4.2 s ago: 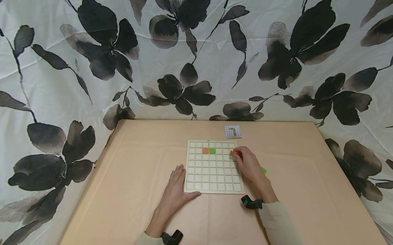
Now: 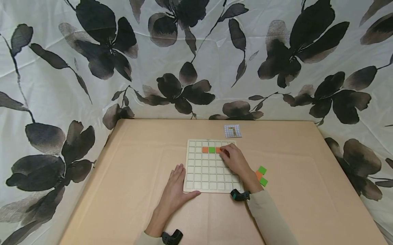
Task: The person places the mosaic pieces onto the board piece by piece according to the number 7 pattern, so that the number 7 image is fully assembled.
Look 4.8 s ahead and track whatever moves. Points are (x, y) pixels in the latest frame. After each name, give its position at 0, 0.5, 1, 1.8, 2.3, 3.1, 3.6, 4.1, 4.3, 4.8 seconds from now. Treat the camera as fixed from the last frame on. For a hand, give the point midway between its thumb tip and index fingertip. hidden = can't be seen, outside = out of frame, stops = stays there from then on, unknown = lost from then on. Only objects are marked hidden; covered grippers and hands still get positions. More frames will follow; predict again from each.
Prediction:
right hand: (219, 151) (221, 153) (224, 156) (231, 157) (238, 159) (246, 165) (253, 170) (259, 173) stops

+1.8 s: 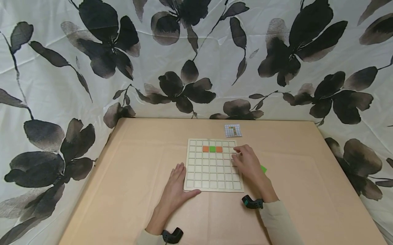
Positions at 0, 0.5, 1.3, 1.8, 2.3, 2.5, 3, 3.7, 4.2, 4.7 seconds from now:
green square mosaic tile: (264, 169) (264, 169) (264, 169) (264, 169) (264, 169) (264, 169) (262, 169) (262, 169) (260, 164) (250, 159)
right hand: (233, 153) (239, 154) (247, 161) (254, 165) (260, 168) (261, 168) (261, 169) (260, 170) (259, 164) (250, 160)

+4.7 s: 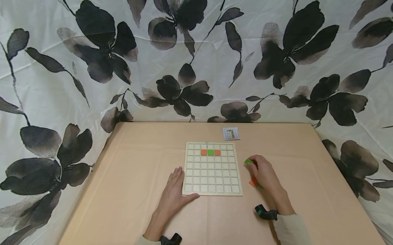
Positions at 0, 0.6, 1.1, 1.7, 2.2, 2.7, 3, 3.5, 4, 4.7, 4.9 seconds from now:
green square mosaic tile: (248, 161) (236, 157) (227, 156) (220, 157) (218, 159) stops
right hand: (249, 163) (234, 158) (227, 156) (219, 156) (218, 158) (217, 161) (217, 161) (217, 161) (220, 160) (229, 163) (231, 165)

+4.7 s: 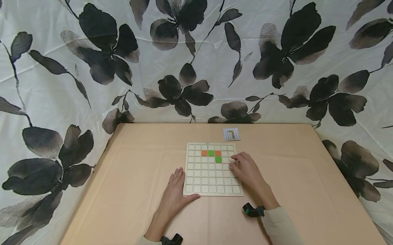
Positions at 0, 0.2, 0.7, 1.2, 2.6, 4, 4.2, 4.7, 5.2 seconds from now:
orange square mosaic tile: hidden hidden hidden hidden (258, 176) (252, 166) (249, 165) (241, 162) (232, 161)
right hand: (230, 162) (232, 163) (241, 165) (247, 169) (256, 178) (250, 167) (247, 166) (239, 163) (230, 162)

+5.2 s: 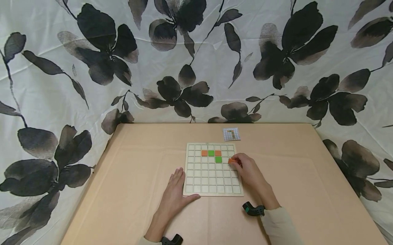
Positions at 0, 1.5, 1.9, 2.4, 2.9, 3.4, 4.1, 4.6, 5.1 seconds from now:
orange square mosaic tile: (232, 161) (220, 165) stops
right hand: (230, 162) (220, 165) (218, 167) (218, 168) (218, 168) (218, 168) (219, 166) (222, 167) (226, 168)

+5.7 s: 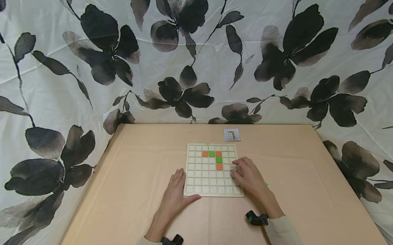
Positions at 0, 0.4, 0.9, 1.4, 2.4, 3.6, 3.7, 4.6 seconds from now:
right hand: (232, 168) (236, 168) (241, 171) (244, 172) (250, 179) (254, 184) (255, 185) (262, 188)

